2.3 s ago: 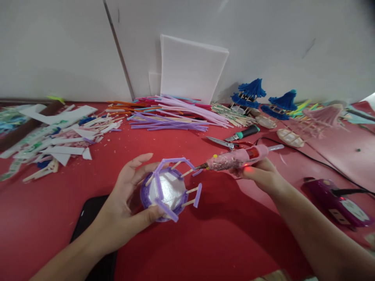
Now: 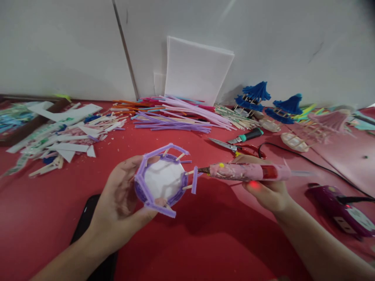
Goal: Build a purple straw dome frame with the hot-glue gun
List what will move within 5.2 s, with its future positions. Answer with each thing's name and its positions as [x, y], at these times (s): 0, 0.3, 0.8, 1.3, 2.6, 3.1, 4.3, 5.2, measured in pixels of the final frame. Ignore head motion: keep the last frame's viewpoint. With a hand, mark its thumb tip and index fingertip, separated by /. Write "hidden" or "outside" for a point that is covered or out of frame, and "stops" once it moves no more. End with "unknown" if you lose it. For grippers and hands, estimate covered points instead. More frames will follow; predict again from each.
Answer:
purple straw dome frame: [163, 180] [182, 210] [186, 223] [183, 238] [183, 238] [183, 238] [195, 218] [194, 218]
pink hot-glue gun: [245, 172] [223, 162] [217, 164] [227, 167] stops
short purple straw piece: hidden [170, 173] [170, 173] [165, 176] [132, 163] [157, 183] [193, 185] [190, 187]
left hand: [161, 202]/[148, 160] [174, 233]/[172, 186] [181, 266]/[175, 202] [163, 216]/[166, 198] [129, 167]/[133, 180] [155, 183]/[162, 172] [165, 213]/[177, 197] [179, 183]/[178, 186]
right hand: [243, 181]/[240, 185] [234, 170]/[224, 159] [223, 157]/[213, 153] [169, 174]/[173, 175] [140, 161]/[132, 157] [176, 177]/[173, 185] [209, 182]/[207, 191] [205, 179]/[201, 188]

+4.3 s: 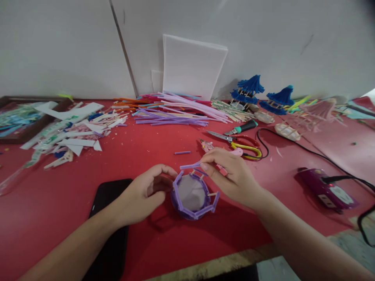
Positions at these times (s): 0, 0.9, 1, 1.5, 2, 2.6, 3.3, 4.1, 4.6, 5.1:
left hand: [167, 194]/[177, 180] [178, 167]/[177, 170] [178, 168]/[177, 170] [179, 169]/[177, 170] [180, 168]/[177, 170] [171, 163]/[171, 164] [167, 176]/[175, 170] stops
right hand: [204, 165]/[203, 172] [201, 164]/[198, 171] [201, 163]/[197, 171] [202, 166]/[197, 173] [200, 167]/[198, 174] [211, 153]/[220, 167] [210, 173]/[201, 173] [211, 173]/[201, 176] stops

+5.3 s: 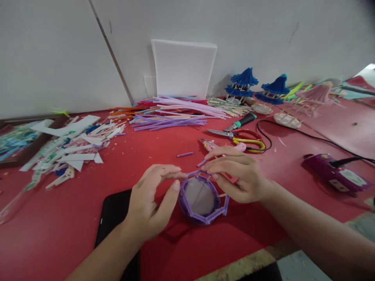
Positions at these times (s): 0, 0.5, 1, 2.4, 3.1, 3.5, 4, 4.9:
purple straw dome frame: [201, 198] [201, 198] [201, 198] [182, 185] [180, 190] [178, 189] [159, 165] [151, 165]
pink hot-glue gun: [221, 148] [221, 148] [221, 148] [221, 148] [221, 148] [220, 153] [223, 160] [236, 184]
short purple straw piece: [193, 173] [193, 173] [193, 173] [183, 157] [187, 167] [187, 167] [157, 141] [151, 138]
left hand: [175, 182]/[179, 173] [174, 182]/[178, 172] [174, 181]/[179, 172] [181, 187]/[164, 150] [193, 232]/[171, 152] [187, 218]/[159, 151] [173, 180]/[131, 149] [168, 176]/[135, 146]
right hand: [218, 174]/[207, 178] [216, 173]/[207, 177] [224, 148]/[221, 149] [200, 177]/[198, 173] [203, 187]/[199, 191] [239, 155]/[222, 144] unknown

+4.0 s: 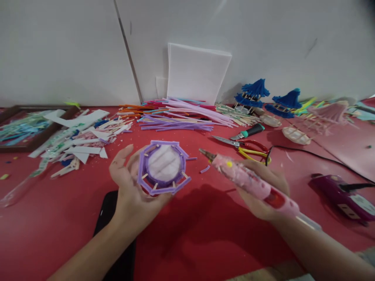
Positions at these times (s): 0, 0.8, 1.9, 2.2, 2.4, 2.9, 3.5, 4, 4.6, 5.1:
purple straw dome frame: [163, 167] [156, 166] [157, 167] [163, 170] [166, 172] [166, 172] [168, 173] [183, 194] [194, 213] [190, 235]
pink hot-glue gun: [228, 168] [241, 197] [250, 180] [252, 177] [251, 176] [249, 175] [243, 170] [227, 157] [232, 169] [232, 169]
short purple straw piece: [165, 143] [160, 139] [162, 140] [173, 146] [179, 149] [180, 151] [183, 152] [194, 171] [192, 185] hidden
short purple straw piece: [191, 158] [191, 158] [191, 158] [191, 158] [191, 158] [191, 158] [191, 158] [191, 158] [187, 141] [198, 160]
left hand: [176, 184]/[139, 148] [171, 179]/[143, 146] [175, 187]/[136, 148] [173, 190]/[148, 146] [175, 193]/[152, 148] [177, 194]/[155, 149] [176, 192]/[157, 149] [186, 224]/[178, 166] [183, 215]/[169, 160] [186, 194]/[188, 181]

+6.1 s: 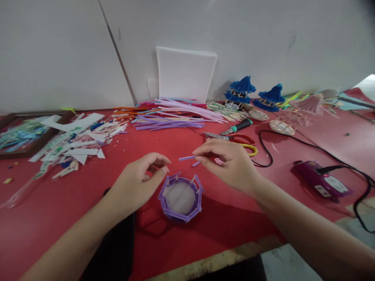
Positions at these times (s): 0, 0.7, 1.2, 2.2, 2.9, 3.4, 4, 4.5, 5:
short purple straw piece: [187, 158] [181, 179] [181, 173] [183, 174] [186, 175] [177, 177] [175, 178] [184, 176] [184, 176]
left hand: [171, 168]/[170, 166] [168, 184]/[173, 176] [169, 177]/[171, 175] [172, 170]/[173, 172] [168, 170]/[169, 170] [163, 173]/[166, 170] [164, 175]/[168, 171] [152, 168]/[157, 170] [144, 167]/[150, 168]
right hand: [199, 156]/[194, 157] [196, 175]/[183, 165] [194, 170]/[183, 160] [198, 173]/[187, 168] [208, 176]/[197, 172] [185, 174]/[187, 179] [182, 176]/[184, 181] [198, 170]/[193, 168] [195, 174]/[191, 175]

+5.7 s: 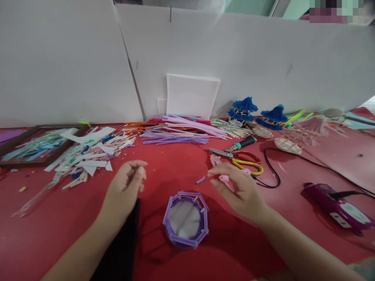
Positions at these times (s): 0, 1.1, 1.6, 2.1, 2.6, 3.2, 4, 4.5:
left hand: [143, 167]/[146, 166] [155, 153]/[152, 169] [173, 177]/[172, 174] [181, 188]/[183, 186] [182, 191]/[183, 185] [179, 181]/[180, 175] [170, 181]/[172, 177] [170, 182]/[172, 177]
right hand: [212, 181]/[208, 176] [213, 193]/[206, 184] [211, 186]/[200, 186] [217, 192]/[199, 199] [217, 192]/[200, 198] [216, 194]/[197, 192] [200, 206]/[183, 194] [199, 208]/[182, 196]

